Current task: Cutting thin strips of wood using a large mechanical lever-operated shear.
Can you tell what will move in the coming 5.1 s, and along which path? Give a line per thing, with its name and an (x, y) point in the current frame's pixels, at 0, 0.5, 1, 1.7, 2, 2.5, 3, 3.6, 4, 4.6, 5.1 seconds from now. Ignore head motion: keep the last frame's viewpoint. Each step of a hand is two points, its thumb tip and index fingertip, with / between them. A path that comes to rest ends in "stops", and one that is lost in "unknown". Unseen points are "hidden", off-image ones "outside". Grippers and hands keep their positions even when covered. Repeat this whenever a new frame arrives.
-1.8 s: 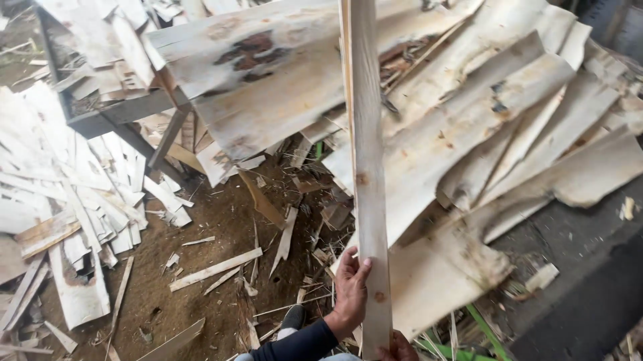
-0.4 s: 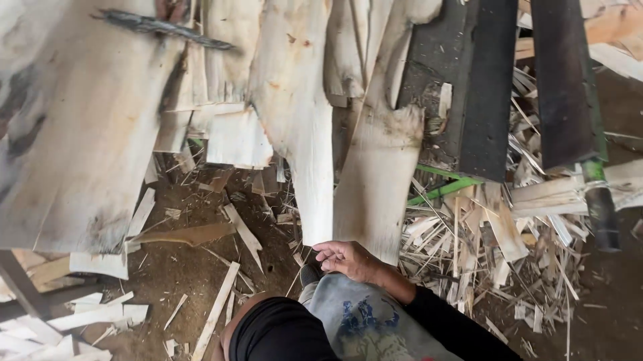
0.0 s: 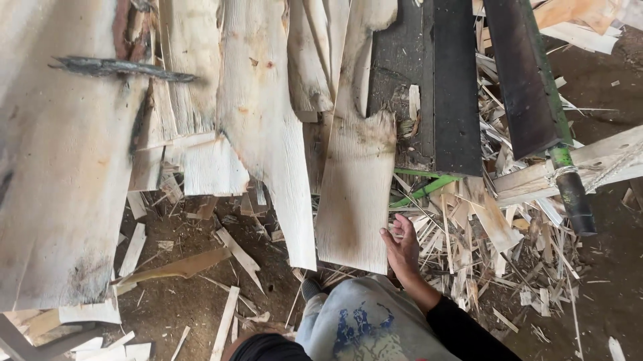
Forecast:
long notched wood veneer piece: (357, 135) (386, 139) (454, 146) (482, 163) (481, 159) (482, 161) (491, 158) (497, 157) (491, 158) (463, 139) (456, 107)
green shear blade lever: (527, 90) (527, 90) (527, 90) (527, 90) (523, 88) (529, 85) (521, 89) (529, 94) (518, 101) (496, 100) (493, 102)
left hand: (349, 331)/(332, 294) (352, 230)/(336, 212) (379, 229)/(379, 225) (417, 262)/(404, 239) (418, 265)/(404, 243) (426, 270)/(411, 247) (441, 256)/(425, 235) (445, 262)/(432, 243) (442, 258)/(430, 241) (432, 234)/(425, 224) (424, 176)/(419, 159)
right hand: (381, 231)/(395, 218) (392, 247)/(405, 235) (450, 273)/(451, 261) (516, 245)/(506, 241) (512, 211)/(515, 187) (520, 212)/(529, 181) (512, 211)/(519, 188) (511, 214)/(520, 192) (505, 217)/(513, 196) (493, 220)/(503, 199) (487, 223)/(499, 202)

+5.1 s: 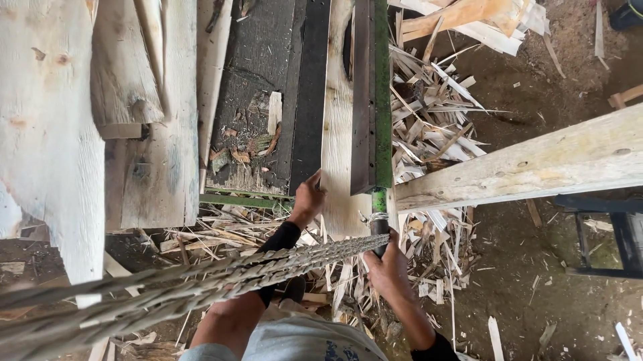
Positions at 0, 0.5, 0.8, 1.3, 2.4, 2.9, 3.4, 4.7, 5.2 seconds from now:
long notched wood veneer piece: (339, 120) (332, 123) (334, 123) (330, 121) (273, 167) (274, 174) (276, 167) (286, 166) (269, 166)
green shear blade lever: (373, 120) (366, 121) (366, 124) (362, 121) (390, 118) stops
short pale veneer offcut: hidden hidden hidden hidden (423, 87) (423, 87) (359, 149) (212, 67) (230, 43)
left hand: (321, 189)/(319, 169) (313, 178)/(314, 156) (315, 173)/(319, 153) (310, 184)/(312, 162) (166, 309)/(157, 298) (194, 260)/(187, 265) (206, 251)/(203, 254) (213, 250)/(210, 243) (210, 237)/(216, 236)
right hand: (366, 252)/(383, 227) (364, 249)/(382, 223) (364, 247)/(378, 226) (362, 248)/(378, 226) (387, 229)/(376, 217) (374, 205)/(363, 194) (359, 230)/(349, 213) (238, 221)/(224, 201) unknown

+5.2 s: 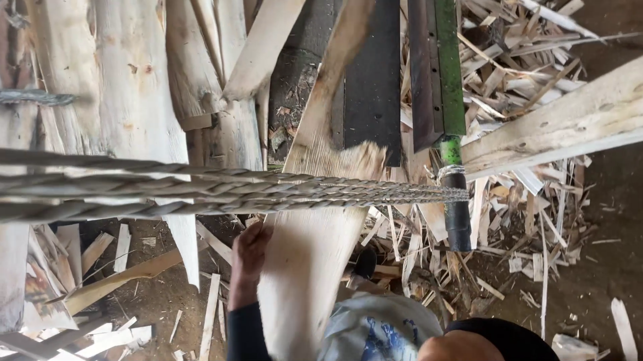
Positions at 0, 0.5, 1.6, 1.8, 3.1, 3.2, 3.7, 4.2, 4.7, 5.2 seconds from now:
long notched wood veneer piece: (316, 160) (357, 148) (382, 86) (383, 84) (377, 93) (375, 97) (377, 97) (381, 101) (367, 99) (353, 116)
green shear blade lever: (438, 90) (438, 90) (430, 78) (428, 80) (404, 88) (401, 92) (400, 93) (406, 96) (397, 107) (412, 110)
left hand: (271, 231)/(276, 230) (331, 212)/(329, 198) (372, 175)/(362, 156) (375, 161)/(365, 145) (377, 142)/(364, 116) (376, 140)/(362, 113) (371, 135)/(363, 109) (364, 136)/(363, 108) (365, 141)/(353, 117) (352, 183)/(342, 166)

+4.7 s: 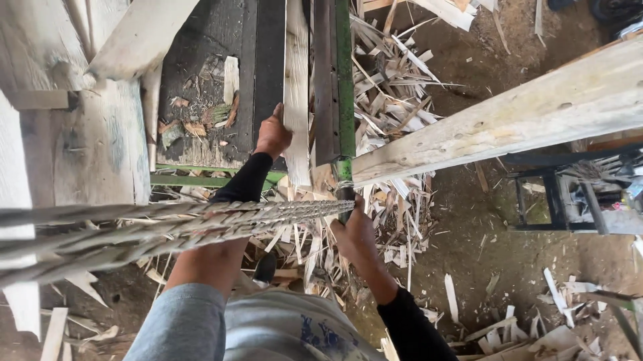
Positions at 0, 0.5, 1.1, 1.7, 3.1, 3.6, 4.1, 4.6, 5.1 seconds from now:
long notched wood veneer piece: (296, 85) (281, 101) (277, 122) (255, 67) (245, 34) (235, 78) (140, 106) (76, 73) (122, 58)
green shear blade lever: (335, 100) (346, 107) (361, 87) stops
orange-stained veneer offcut: hidden hidden (306, 187) (423, 148) outside stops
left hand: (289, 130)/(279, 102) (274, 173)/(263, 154) (268, 205)/(268, 201) (231, 184)/(225, 183) (188, 201)/(173, 176) (111, 276)/(109, 246) (117, 219)/(101, 197) outside (2, 50)/outside
right hand: (336, 221)/(354, 195) (340, 217)/(337, 208) (298, 216)/(298, 214) (387, 234)/(394, 234) (311, 222)/(303, 212) (211, 113)/(208, 112) (129, 144)/(131, 141) (294, 194)/(285, 189) (344, 233)/(371, 194)

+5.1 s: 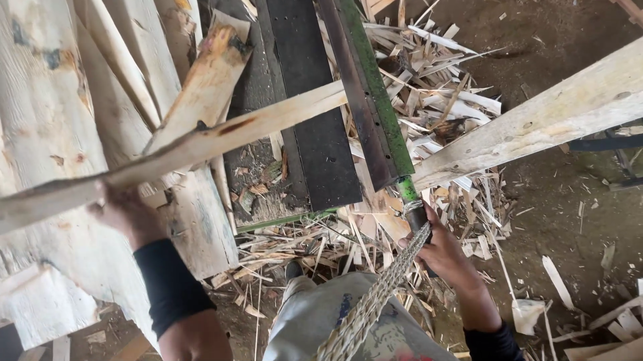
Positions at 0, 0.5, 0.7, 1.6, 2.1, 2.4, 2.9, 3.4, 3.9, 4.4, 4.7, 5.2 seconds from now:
long notched wood veneer piece: (181, 152) (197, 139) (198, 141) (298, 138) (315, 125) (321, 120) (324, 110) (323, 116) (324, 109) (326, 123) (320, 116) (309, 118)
green shear blade lever: (372, 110) (368, 118) (373, 119) (367, 112) (368, 110) (368, 106) (365, 111) (362, 122) (358, 122) (360, 136) (357, 134) (354, 129)
left hand: (109, 181)/(92, 187) (164, 157)/(142, 155) (162, 159)/(145, 152) (285, 157)/(293, 154) (331, 227)/(316, 197) (338, 213)/(323, 185) (335, 193)/(323, 165) (332, 183)/(318, 158) (326, 165)/(317, 141) (327, 164)/(317, 139) (324, 166)/(309, 139) (315, 158)/(312, 156)
right hand: (400, 240)/(414, 197) (403, 243)/(406, 209) (405, 239)/(411, 209) (405, 244)/(411, 214) (405, 249)/(410, 213) (405, 243)/(412, 208) (402, 244)/(409, 207) (395, 239)/(404, 206) (393, 239)/(399, 208) (383, 243)/(394, 219) (382, 240)/(393, 220) (386, 237)/(395, 215)

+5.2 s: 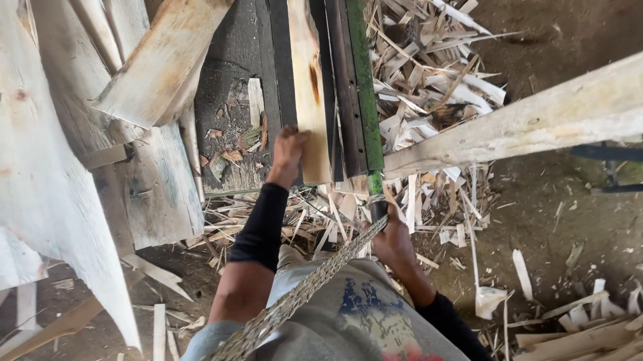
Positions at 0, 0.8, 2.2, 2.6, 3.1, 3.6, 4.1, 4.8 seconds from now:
long notched wood veneer piece: (308, 85) (306, 84) (150, 140) (148, 111) (155, 115) (124, 110) (161, 76) (270, 108)
green shear blade lever: (357, 105) (368, 82) (369, 89) (360, 98) (351, 94) (377, 86) stops
left hand: (309, 132)/(306, 129) (302, 190)/(301, 187) (140, 146)/(139, 140) (120, 116)/(119, 112) (147, 119)/(143, 114) (129, 111)/(133, 108) (204, 120)/(190, 101) (288, 194)/(282, 181)
right hand: (372, 228)/(385, 206) (345, 222)/(343, 226) (380, 228)/(389, 208) (373, 225)/(384, 202) (361, 223)/(371, 211) (410, 213)/(394, 198) (325, 230)/(328, 223) (322, 247)/(336, 226)

